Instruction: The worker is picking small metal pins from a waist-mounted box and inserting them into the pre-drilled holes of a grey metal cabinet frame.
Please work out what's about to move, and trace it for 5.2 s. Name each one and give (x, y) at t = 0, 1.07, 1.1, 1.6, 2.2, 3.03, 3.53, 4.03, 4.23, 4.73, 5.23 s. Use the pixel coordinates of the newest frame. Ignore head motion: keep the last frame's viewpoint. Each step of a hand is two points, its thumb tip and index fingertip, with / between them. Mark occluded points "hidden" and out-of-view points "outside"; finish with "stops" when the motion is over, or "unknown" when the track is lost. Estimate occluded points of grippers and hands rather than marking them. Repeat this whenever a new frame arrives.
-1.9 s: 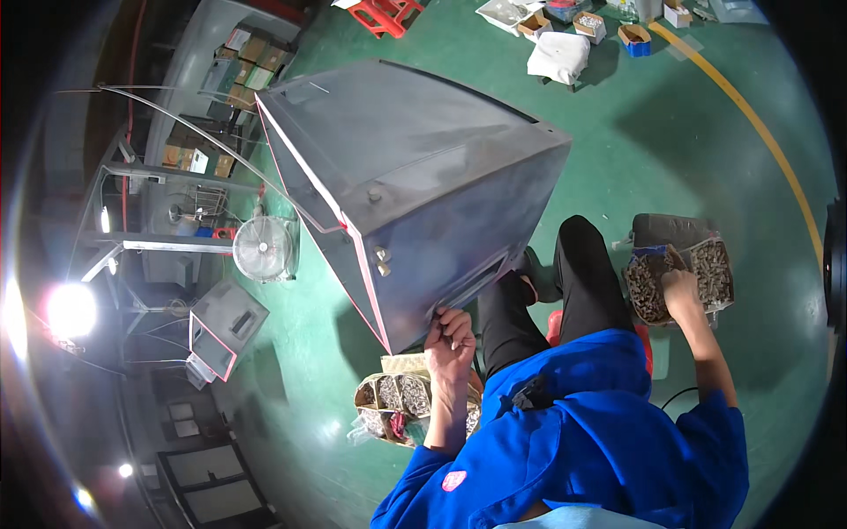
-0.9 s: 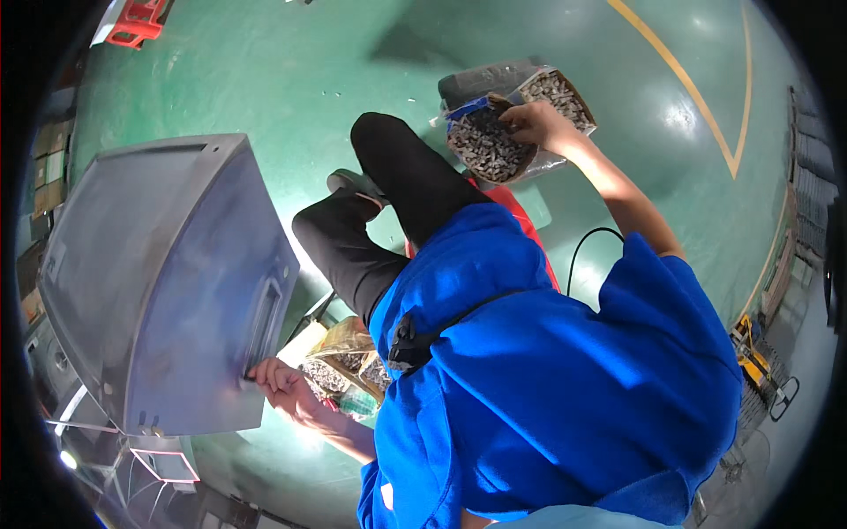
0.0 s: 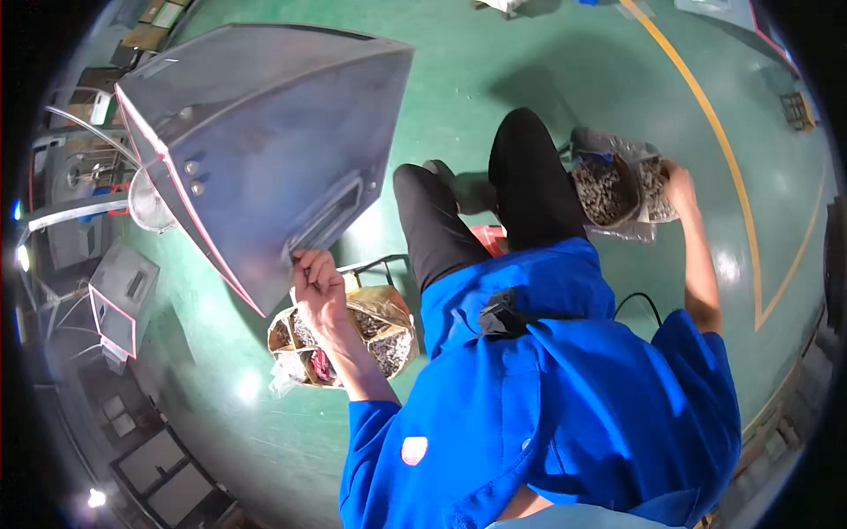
grey metal cabinet with red-taped rim: (265, 152) (246, 160) (244, 162) (227, 172) (215, 188) (198, 198) (188, 174) (200, 213) (188, 182) stops
handful of small pins: hidden hidden hidden hidden hidden hidden hidden hidden (359, 216) (467, 217) (468, 206)
left hand: (294, 258)/(295, 254) (262, 271)/(263, 267) (261, 273)/(261, 268) (254, 288)/(253, 284) (243, 313)/(245, 310) (227, 264)/(227, 263) (242, 220)/(244, 220) (246, 275)/(248, 274) (328, 200)/(334, 177) (403, 193)/(467, 138) (427, 189)/(461, 156)
right hand: (663, 173)/(664, 167) (349, 82)/(350, 82) (348, 84)/(348, 84) (328, 88)/(330, 85) (245, 68)/(246, 68) (187, 78)/(186, 78) (246, 97)/(248, 78) (638, 141)/(634, 140) (644, 150)/(637, 141) (492, 263)/(476, 252) (478, 196)/(467, 187)

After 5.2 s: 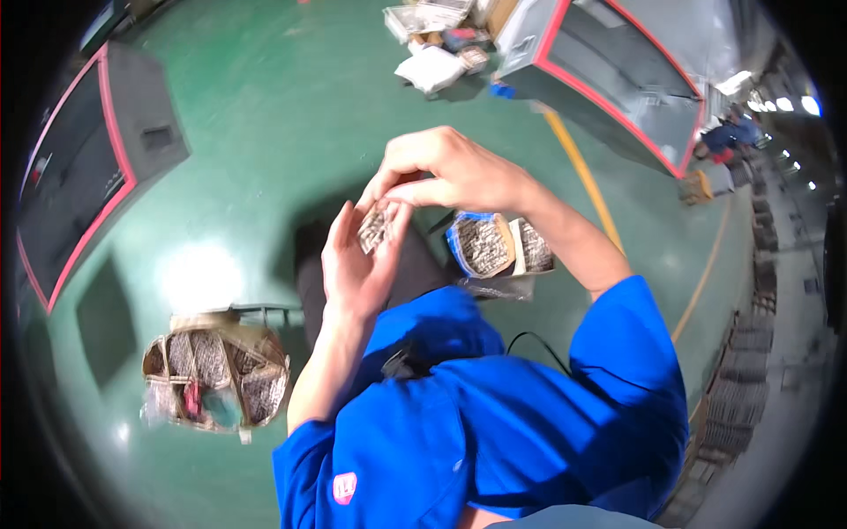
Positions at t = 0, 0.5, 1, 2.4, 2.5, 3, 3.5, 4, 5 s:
grey metal cabinet with red-taped rim: (606, 73) (592, 59) (580, 55) (537, 71) (540, 70) (544, 66) (438, 59) stops
handful of small pins: (376, 227) (343, 240) (335, 225) (334, 244) (334, 246) (348, 259) (385, 272) (425, 287) (424, 252)
left hand: (346, 207)/(378, 186) (324, 226)/(342, 212) (316, 210)/(334, 198) (317, 229)/(332, 214) (316, 229)/(332, 215) (344, 233)/(355, 223) (399, 242)/(404, 246) (419, 253)/(436, 252) (418, 229)/(434, 226)
right hand: (400, 201)/(391, 195) outside (501, 7)/(507, 3) outside outside (592, 50)/(608, 53) (554, 203)/(556, 205) (447, 275)/(449, 267) (549, 97)/(549, 91)

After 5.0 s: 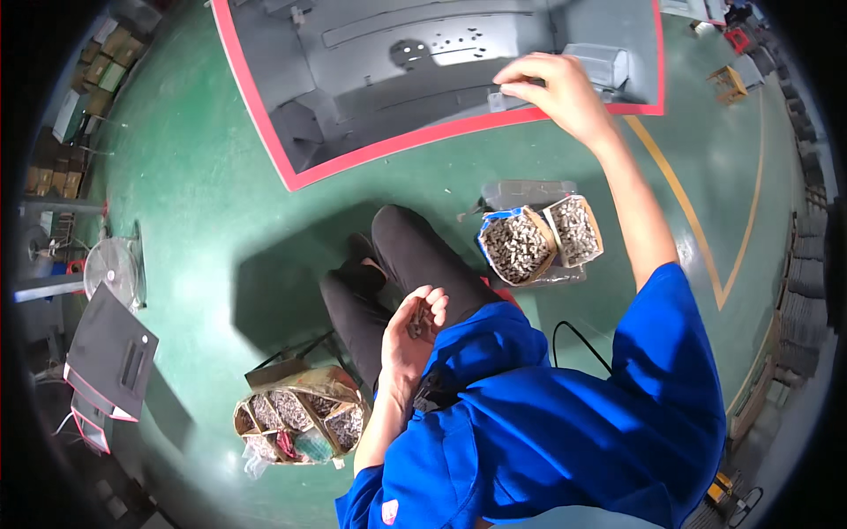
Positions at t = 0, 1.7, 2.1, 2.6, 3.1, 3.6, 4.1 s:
handful of small pins: (421, 323) (406, 325) (402, 326) (402, 331) (424, 315) (451, 295) (438, 294)
left hand: (409, 300)/(425, 290) (394, 303)/(410, 293) (390, 306)/(406, 296) (389, 311)/(404, 304) (411, 300)/(425, 294) (441, 268)/(462, 261) (401, 269)/(439, 237)
right hand: (509, 87)/(506, 76) (389, 184)/(392, 179) (366, 177)/(372, 169) (581, 59)/(587, 36) (534, 161)/(549, 114) (538, 232)/(537, 225) (524, 224)/(524, 227)

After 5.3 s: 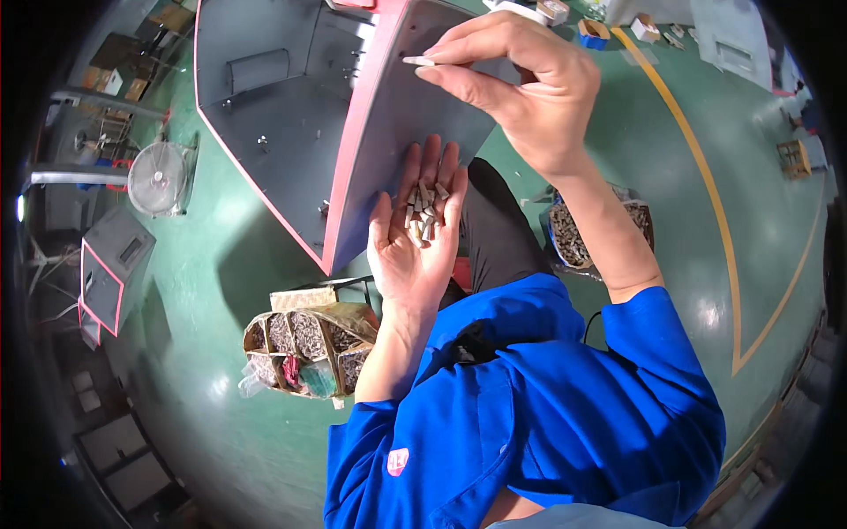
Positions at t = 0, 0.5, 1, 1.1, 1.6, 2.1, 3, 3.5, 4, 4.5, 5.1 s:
grey metal cabinet with red-taped rim: (351, 112) (284, 166) (282, 192) (280, 193) (267, 155) (266, 145) (222, 174) (206, 177) (190, 203) stops
handful of small pins: (423, 212) (339, 252) (313, 272) (312, 270) (327, 283) (323, 270) (256, 303) (242, 309) (264, 297) (308, 306) hidden
small pale pin: (418, 61) (251, 147) (207, 200) (206, 187) (194, 180) (194, 180) hidden hidden hidden hidden hidden
left hand: (380, 194)/(414, 148) (304, 242)/(320, 201) (280, 264)/(289, 226) (277, 263)/(287, 223) (298, 258)/(295, 234) (299, 256)/(305, 240) (236, 301)/(227, 279) (226, 308)/(215, 288) (248, 293)/(237, 278) (295, 296)/(292, 274) (370, 261)/(383, 249)
right hand: (435, 70)/(440, 57) (315, 105)/(306, 98) (252, 144)/(250, 131) (254, 143)/(253, 125) (326, 279)/(319, 273) (295, 146)/(290, 136) (171, 247)/(163, 240) (164, 248)/(159, 242) (154, 216)/(162, 206) (222, 257)/(229, 233) (401, 276)/(399, 264)

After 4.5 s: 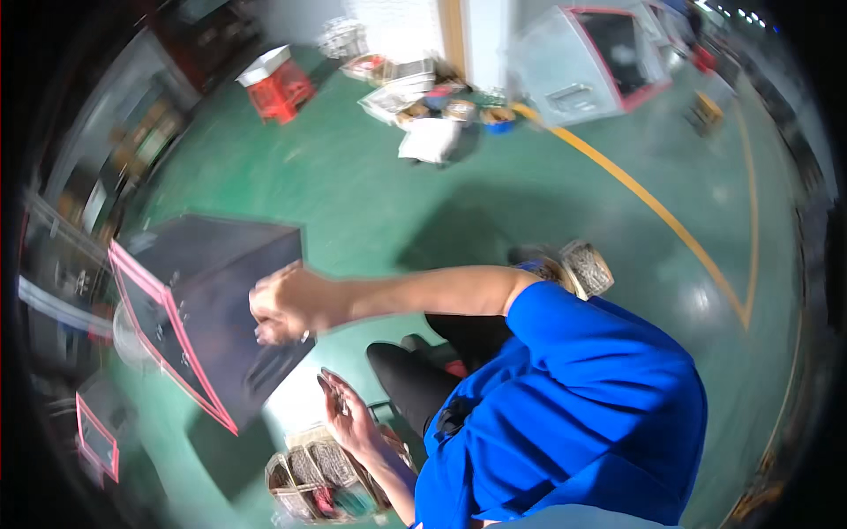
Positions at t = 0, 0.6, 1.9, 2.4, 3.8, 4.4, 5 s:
grey metal cabinet with red-taped rim: (589, 62) (589, 62) (580, 75) (566, 78) (544, 89) (541, 100) (549, 96)
handful of small pins: (341, 402) hidden (431, 330) (420, 327) (418, 347) (417, 361) (429, 368)
left hand: (327, 394)/(321, 373) (402, 339)/(411, 326) (407, 315)/(428, 297) (397, 314)/(419, 297) (396, 334)/(412, 311) (396, 348)/(409, 325) (414, 344)/(420, 328)
right hand: (271, 339)/(276, 318) (433, 342)/(429, 332) (538, 15)/(533, 9) (552, 1)/outside (527, 24)/(526, 23) (516, 26)/(525, 9) (525, 94)/(546, 93)

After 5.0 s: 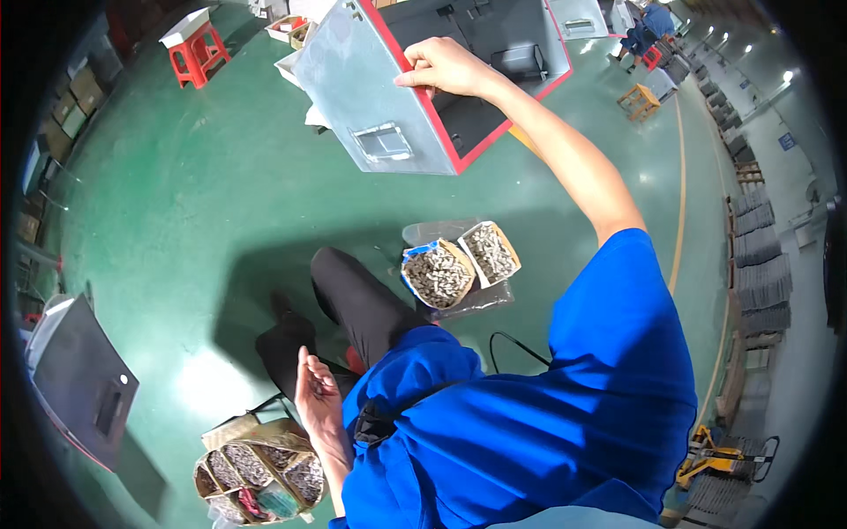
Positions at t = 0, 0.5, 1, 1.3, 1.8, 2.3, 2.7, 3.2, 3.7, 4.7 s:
grey metal cabinet with red-taped rim: (426, 82) (392, 91) (388, 103) (368, 100) (333, 91) (345, 111) stops
handful of small pins: (318, 386) hidden hidden hidden hidden hidden (330, 355) (335, 360) (342, 356) hidden
left hand: (298, 365)/(303, 346) (299, 372)/(303, 364) (314, 361)/(322, 352) (313, 358)/(321, 352) (310, 356)/(320, 359) (315, 349)/(328, 341) (319, 337)/(331, 340) (326, 340)/(338, 343) (334, 338)/(346, 343) (407, 272)/(416, 281)
right hand: (399, 81)/(425, 77) (459, 119)/(488, 106) (532, 136)/(540, 127) (512, 129)/(515, 119) (402, 138)/(400, 102) (480, 194)/(474, 181) (437, 284)/(434, 272) (439, 287)/(436, 270) (439, 284)/(436, 271) (435, 265)/(436, 261)

